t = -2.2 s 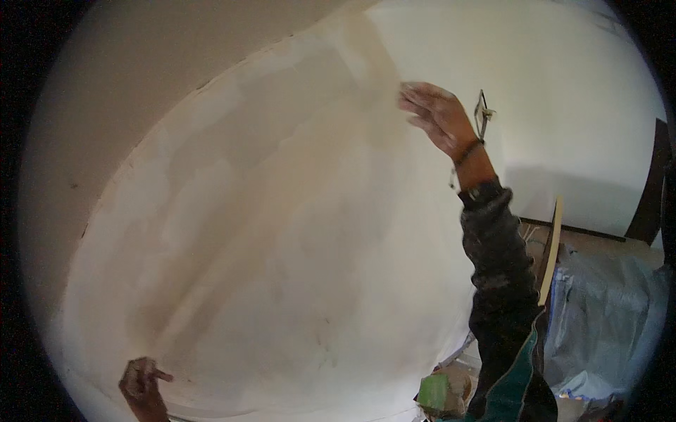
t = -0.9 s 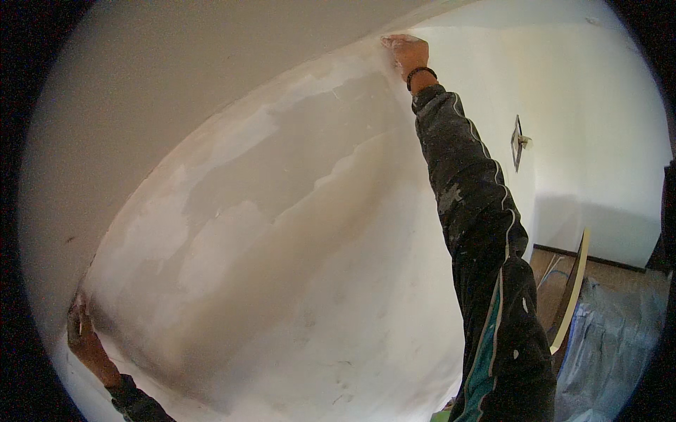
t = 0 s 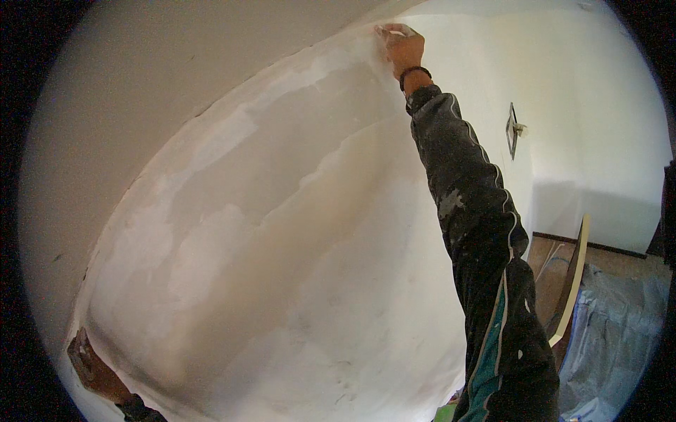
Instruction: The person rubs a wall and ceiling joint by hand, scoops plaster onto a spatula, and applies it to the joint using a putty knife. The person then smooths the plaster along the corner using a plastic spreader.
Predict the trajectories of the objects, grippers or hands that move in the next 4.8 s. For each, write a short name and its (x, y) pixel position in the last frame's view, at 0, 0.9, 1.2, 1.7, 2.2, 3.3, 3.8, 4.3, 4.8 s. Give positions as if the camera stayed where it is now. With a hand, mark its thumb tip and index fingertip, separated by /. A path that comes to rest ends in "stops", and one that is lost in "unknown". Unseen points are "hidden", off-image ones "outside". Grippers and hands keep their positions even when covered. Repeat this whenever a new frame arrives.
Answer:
right hand: (374, 32)/(380, 25) (365, 33)/(372, 35) (364, 34)/(370, 34) (363, 32)/(377, 33) (370, 33)/(372, 29) (363, 34)/(374, 32) (372, 47)/(369, 33) (372, 51)/(361, 33) (372, 48)/(363, 30)

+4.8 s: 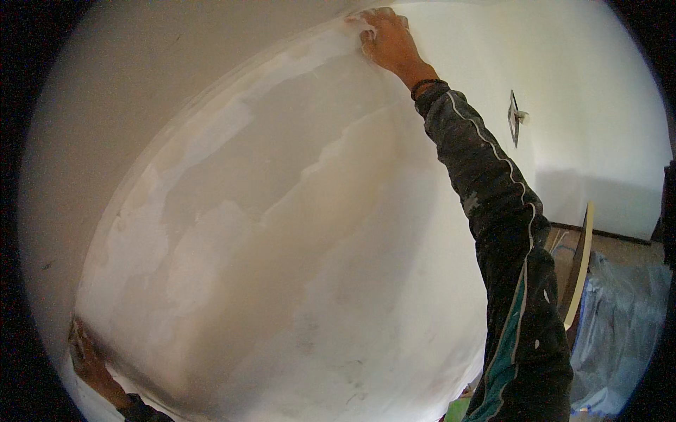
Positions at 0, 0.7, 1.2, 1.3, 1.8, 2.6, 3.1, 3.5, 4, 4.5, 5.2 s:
white mesh joint tape strip: (183, 121) (181, 122) (180, 124) (180, 124) (176, 127) (167, 143) (161, 125) (166, 123) (162, 105) (155, 103) (179, 94)
left hand: (84, 344)/(72, 326) (82, 342)/(72, 325) (81, 339)/(72, 323) (81, 338)/(72, 322) (82, 335)/(73, 318) (86, 332)/(77, 316) (71, 315)/(68, 305) (77, 309)/(71, 297) (63, 310)/(56, 297) (68, 310)/(58, 298) (63, 295)/(78, 304)
right hand: (363, 32)/(353, 15) (360, 33)/(352, 12) (352, 38)/(347, 20) (356, 37)/(351, 16) (341, 47)/(330, 25) (308, 69)/(298, 46) (305, 52)/(294, 31) (291, 66)/(289, 46) (281, 34)/(295, 26) (283, 27)/(291, 19) (318, 46)/(305, 28)

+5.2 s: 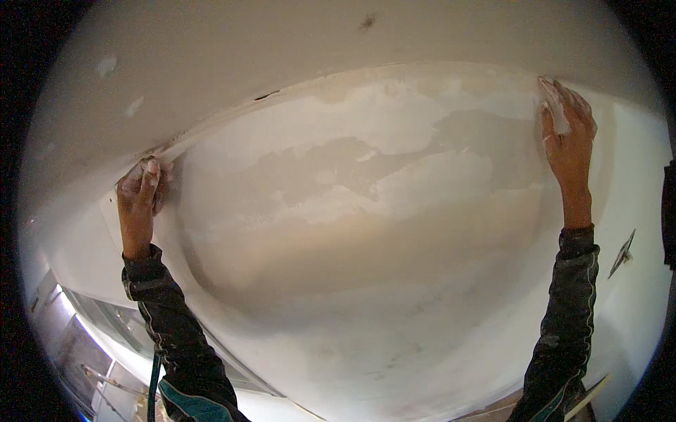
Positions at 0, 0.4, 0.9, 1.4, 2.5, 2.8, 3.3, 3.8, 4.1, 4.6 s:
white mesh joint tape strip: (428, 65) (414, 58) (408, 60) (358, 55) (348, 51) (364, 46) (360, 47) (339, 46) (344, 48) (366, 44)
left hand: (149, 160)/(162, 175) (138, 161)/(148, 153) (142, 171)/(141, 155) (135, 165)/(138, 154) (132, 164)/(129, 157) (132, 163)/(127, 160) (133, 162)/(131, 150) (150, 172)/(135, 151) (161, 172)/(142, 149) (164, 169)/(136, 147)
right hand: (549, 108)/(548, 82) (547, 103)/(545, 76) (535, 92)/(532, 68) (493, 66)/(520, 62) (472, 64)/(492, 60) (483, 75)/(501, 56) (445, 77)/(464, 51) (377, 80)/(398, 53) (366, 90)/(385, 61) (340, 99)/(348, 63)

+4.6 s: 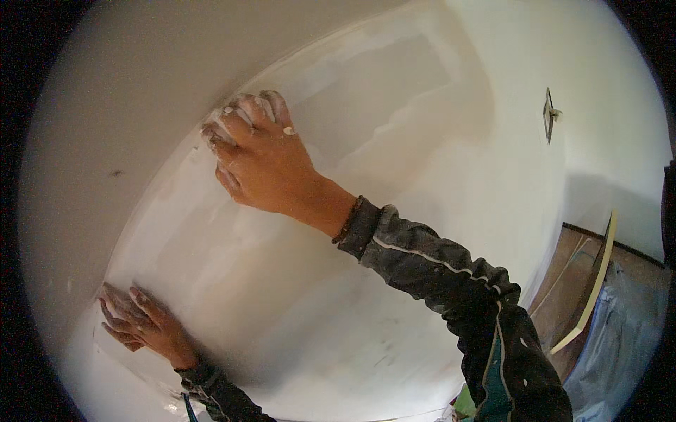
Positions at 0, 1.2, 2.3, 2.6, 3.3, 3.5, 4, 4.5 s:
white mesh joint tape strip: (217, 111) (217, 107) (235, 98) (229, 103) (234, 107) (235, 107) (237, 105) (194, 151)
left hand: (135, 292)/(105, 288) (145, 289)/(115, 280) (138, 300)/(117, 287) (136, 308)/(118, 289) (134, 326)/(114, 309) (112, 340)/(102, 336) (132, 301)/(128, 296) (133, 293)/(127, 287)
right hand: (221, 166)/(211, 137) (179, 218)/(162, 190) (204, 167)/(224, 116) (146, 252)/(160, 196) (140, 303)/(126, 265) (144, 299)/(125, 263) (145, 292)/(126, 265) (144, 289)/(127, 272)

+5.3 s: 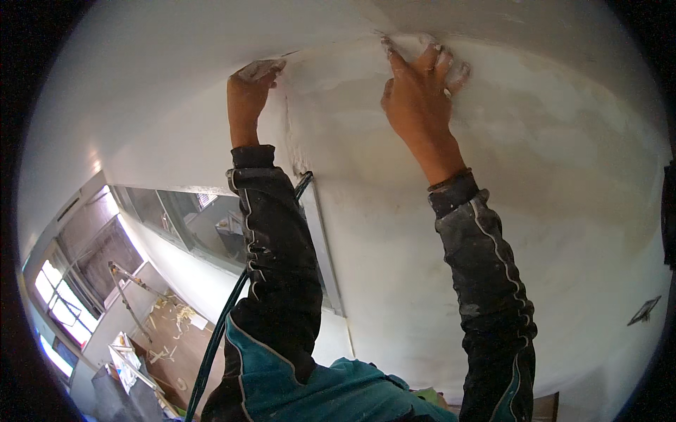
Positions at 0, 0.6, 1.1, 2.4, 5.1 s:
white mesh joint tape strip: (539, 58) (559, 66) (541, 57) (536, 54) (552, 47)
left hand: (285, 71)/(285, 62) (267, 70)/(246, 78) (372, 68)/(373, 48) (384, 69)/(377, 43) (351, 74)/(336, 37)
right hand: (395, 77)/(390, 44) (390, 78)/(386, 43) (382, 69)/(389, 40) (552, 102)/(558, 78) unknown

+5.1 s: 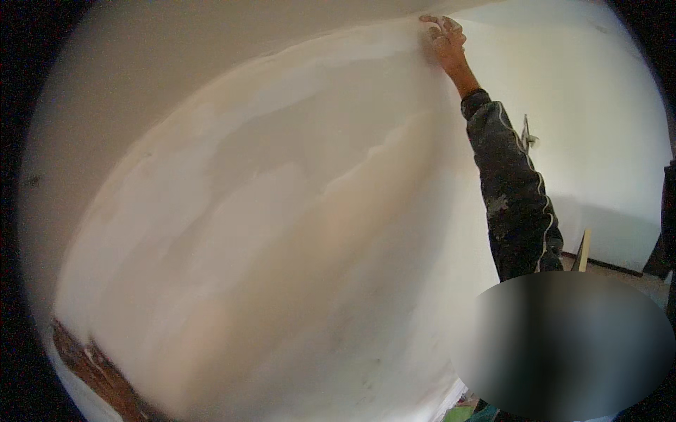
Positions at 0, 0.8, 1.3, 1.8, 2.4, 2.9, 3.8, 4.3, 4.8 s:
green plastic spreader: (457, 415) (457, 415) (457, 415) (457, 415) (457, 419) outside outside (445, 421) outside
right hand: (420, 36)/(416, 24) (519, 366)/(527, 358) outside outside/(502, 418) outside outside outside outside (486, 416)/(489, 416)

